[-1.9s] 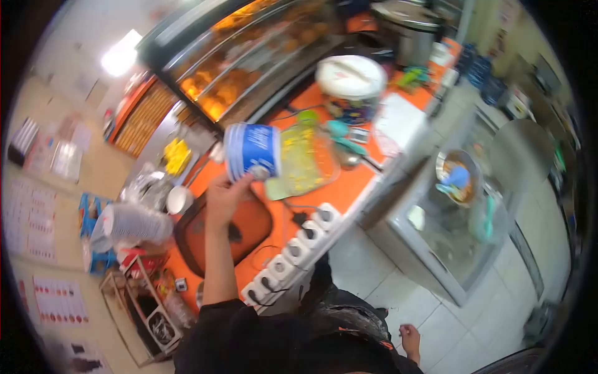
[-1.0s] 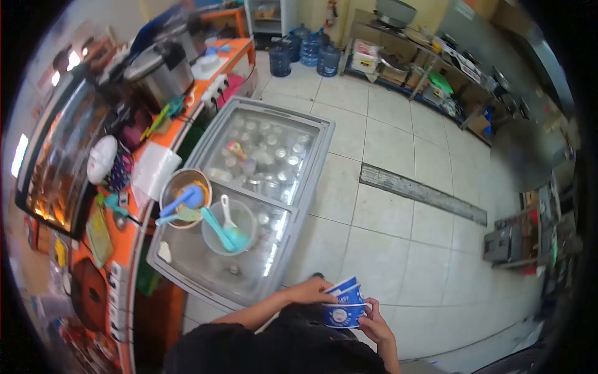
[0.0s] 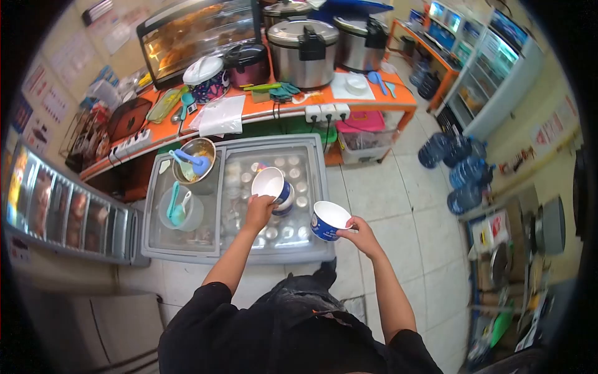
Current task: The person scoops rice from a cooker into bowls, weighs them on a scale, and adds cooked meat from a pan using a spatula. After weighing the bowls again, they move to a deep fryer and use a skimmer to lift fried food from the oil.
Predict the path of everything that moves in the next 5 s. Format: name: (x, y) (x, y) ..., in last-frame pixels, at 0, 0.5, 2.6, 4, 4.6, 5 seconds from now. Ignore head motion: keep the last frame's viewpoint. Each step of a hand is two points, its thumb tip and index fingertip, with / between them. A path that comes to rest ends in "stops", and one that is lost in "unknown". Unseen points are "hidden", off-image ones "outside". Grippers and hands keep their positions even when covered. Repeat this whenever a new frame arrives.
blue paper bowl with white interior: (330, 221) (314, 148) hidden (303, 121) stops
blue paper bowl with white interior: (283, 198) (271, 170) stops
large rice cooker's hinged lid: (302, 33) (302, 33) (289, 0) stops
blue plastic rice scoop: (376, 80) (376, 80) (378, 71) (301, 30) (318, 39) (314, 40)
teal rice paddle: (391, 88) (391, 88) (391, 88) (383, 89) (357, 42) (333, 31)
left hand: (276, 207)/(275, 200) (283, 208)/(283, 202) outside (301, 31)/(296, 24) (312, 38)/(309, 38) (310, 38)/(304, 39)
right hand: (339, 233)/(348, 230) (326, 159)/(329, 150) (385, 86)/(387, 84) (389, 94)/(388, 94) (368, 41)/(366, 40) (342, 26)/(341, 26)

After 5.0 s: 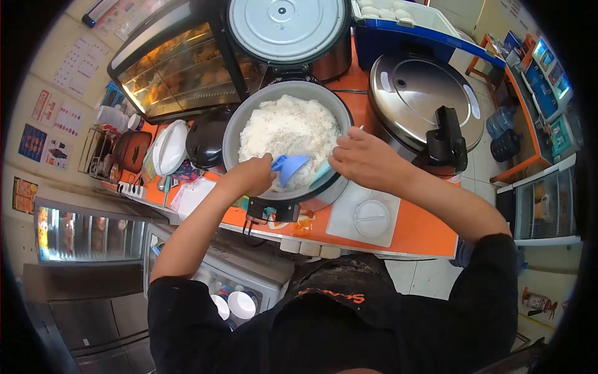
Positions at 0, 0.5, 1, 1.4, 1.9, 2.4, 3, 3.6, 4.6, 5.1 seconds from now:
blue plastic rice scoop: (291, 166) (268, 141) (256, 148) (248, 150) (248, 146) hidden hidden hidden hidden outside
teal rice paddle: (322, 173) (287, 138) (262, 132) (255, 135) (276, 128) (417, 333) outside hidden hidden outside
left hand: (273, 174)/(266, 169) (246, 157)/(250, 154) (253, 170)/(257, 165) (247, 175)/(253, 167) (251, 176)/(252, 173) (356, 289)/(359, 298) outside outside outside outside
right hand: (345, 166)/(345, 162) (319, 130)/(310, 125) (303, 153)/(279, 132) (296, 157)/(276, 133) (302, 160)/(293, 136) (415, 345)/(419, 338) outside unknown

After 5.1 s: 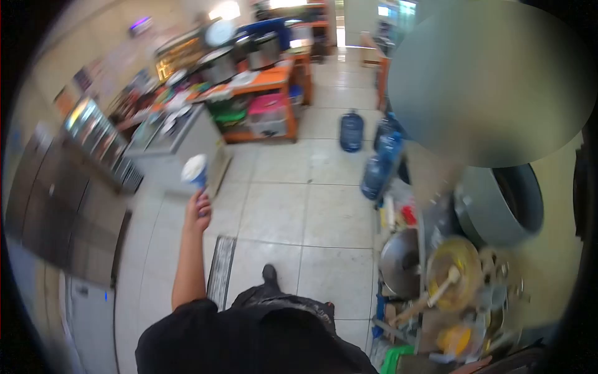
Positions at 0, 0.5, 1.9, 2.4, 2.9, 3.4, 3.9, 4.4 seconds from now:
blue plastic rice scoop: (195, 172) (162, 156) (152, 114) (207, 49) (217, 52) (211, 50) stops
teal rice paddle: (408, 306) (286, 166) (225, 82) (223, 45) (223, 50) (221, 47) (213, 47) (211, 49)
left hand: (199, 189)/(200, 193) (167, 166)/(168, 168) (154, 118)/(149, 117) (203, 53)/(202, 52) (213, 53)/(213, 54) stops
right hand: (486, 356)/(491, 358) (282, 185)/(284, 180) (224, 84)/(225, 86) (226, 46)/(226, 45) (227, 48)/(228, 48) (226, 44)/(226, 45) (219, 50)/(216, 47) (217, 52)/(214, 49)

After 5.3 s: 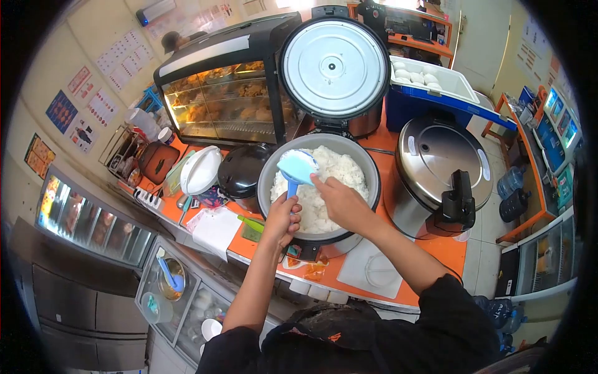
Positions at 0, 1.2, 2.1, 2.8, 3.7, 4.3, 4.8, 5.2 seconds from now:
blue plastic rice scoop: (295, 170) (284, 186) (285, 189) (284, 194) (294, 190) (208, 300) (234, 340) (196, 297)
teal rice paddle: (299, 168) (326, 212) (330, 193) (335, 174) (314, 172) (248, 226) (236, 251) (324, 215)
left hand: (298, 197)/(298, 194) (281, 216)/(282, 208) (283, 219)/(283, 212) (282, 225)/(284, 218) (295, 218)/(297, 213) (219, 325)/(219, 314) (254, 358)/(232, 350) (201, 321)/(191, 313)
right hand: (332, 200)/(317, 176) (342, 208)/(349, 208) (345, 191)/(351, 194) (352, 176)/(352, 177) (341, 195)/(329, 179) (274, 254)/(264, 240) (257, 279)/(250, 267) (343, 241)/(341, 225)

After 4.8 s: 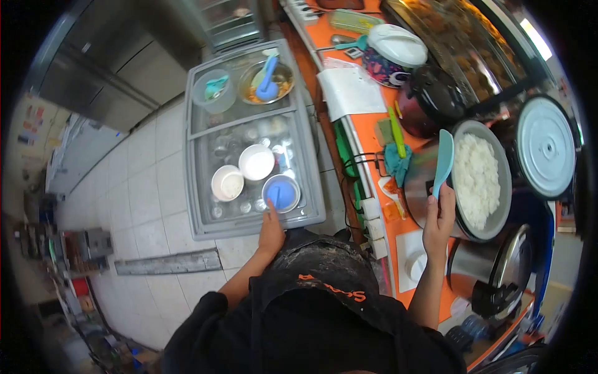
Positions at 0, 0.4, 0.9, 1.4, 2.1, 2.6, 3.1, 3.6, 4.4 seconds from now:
blue plastic rice scoop: (279, 194) (340, 136) (505, 183) (495, 213) (484, 216) (504, 193) (506, 185) (501, 190) (497, 172)
teal rice paddle: (444, 160) (489, 215) (513, 237) (511, 240) (511, 240) (511, 209) (511, 189) (515, 190) (506, 178)
left hand: (277, 228)/(266, 203) (321, 164)/(314, 144) (494, 176)/(498, 168) (490, 205)/(489, 200) (482, 203)/(478, 197) (491, 197)/(488, 193) (490, 194)/(488, 191) (483, 198)/(482, 194) (480, 187)/(481, 183)
right hand: (432, 199)/(435, 182) (480, 243)/(487, 233) (508, 258)/(511, 254) (506, 260)/(507, 257) (504, 260)/(507, 255) (495, 243)/(507, 226) (498, 224)/(508, 205) (505, 217)/(512, 203) (499, 212)/(507, 196)

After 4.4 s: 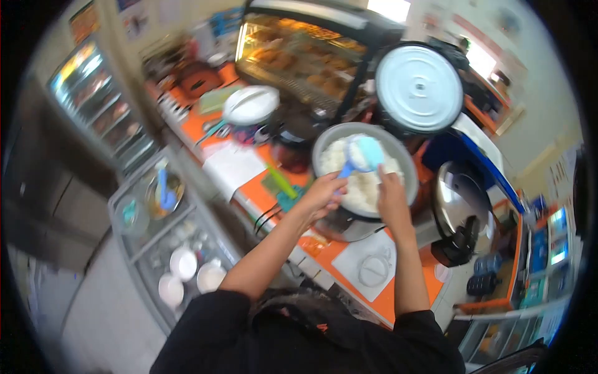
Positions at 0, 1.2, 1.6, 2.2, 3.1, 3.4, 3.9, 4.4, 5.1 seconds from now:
blue paper bowl with white interior: (184, 264) (184, 264) (184, 264) (184, 264) (184, 264) (184, 264) (184, 264) (177, 259) (160, 266)
blue plastic rice scoop: (357, 156) (147, 256) (389, 216) (383, 232) hidden hidden hidden hidden hidden
teal rice paddle: (371, 153) (387, 189) (450, 217) (428, 225) (165, 268) (167, 263) (170, 272) (176, 261) (163, 298)
left hand: (347, 181)/(350, 177) (173, 284)/(155, 271) (323, 240)/(330, 235) (364, 253)/(362, 238) (219, 335)/(220, 335) (192, 334)/(187, 333) (184, 278)/(186, 279) (184, 272)/(180, 268) (174, 304)/(151, 312)
right hand: (385, 185)/(382, 166) (379, 225)/(385, 209) (438, 243)/(442, 233) (419, 250)/(424, 240) (175, 265)/(178, 263) (170, 260)/(172, 256) (173, 268)/(174, 265) (182, 259)/(181, 255) (166, 293)/(166, 290)

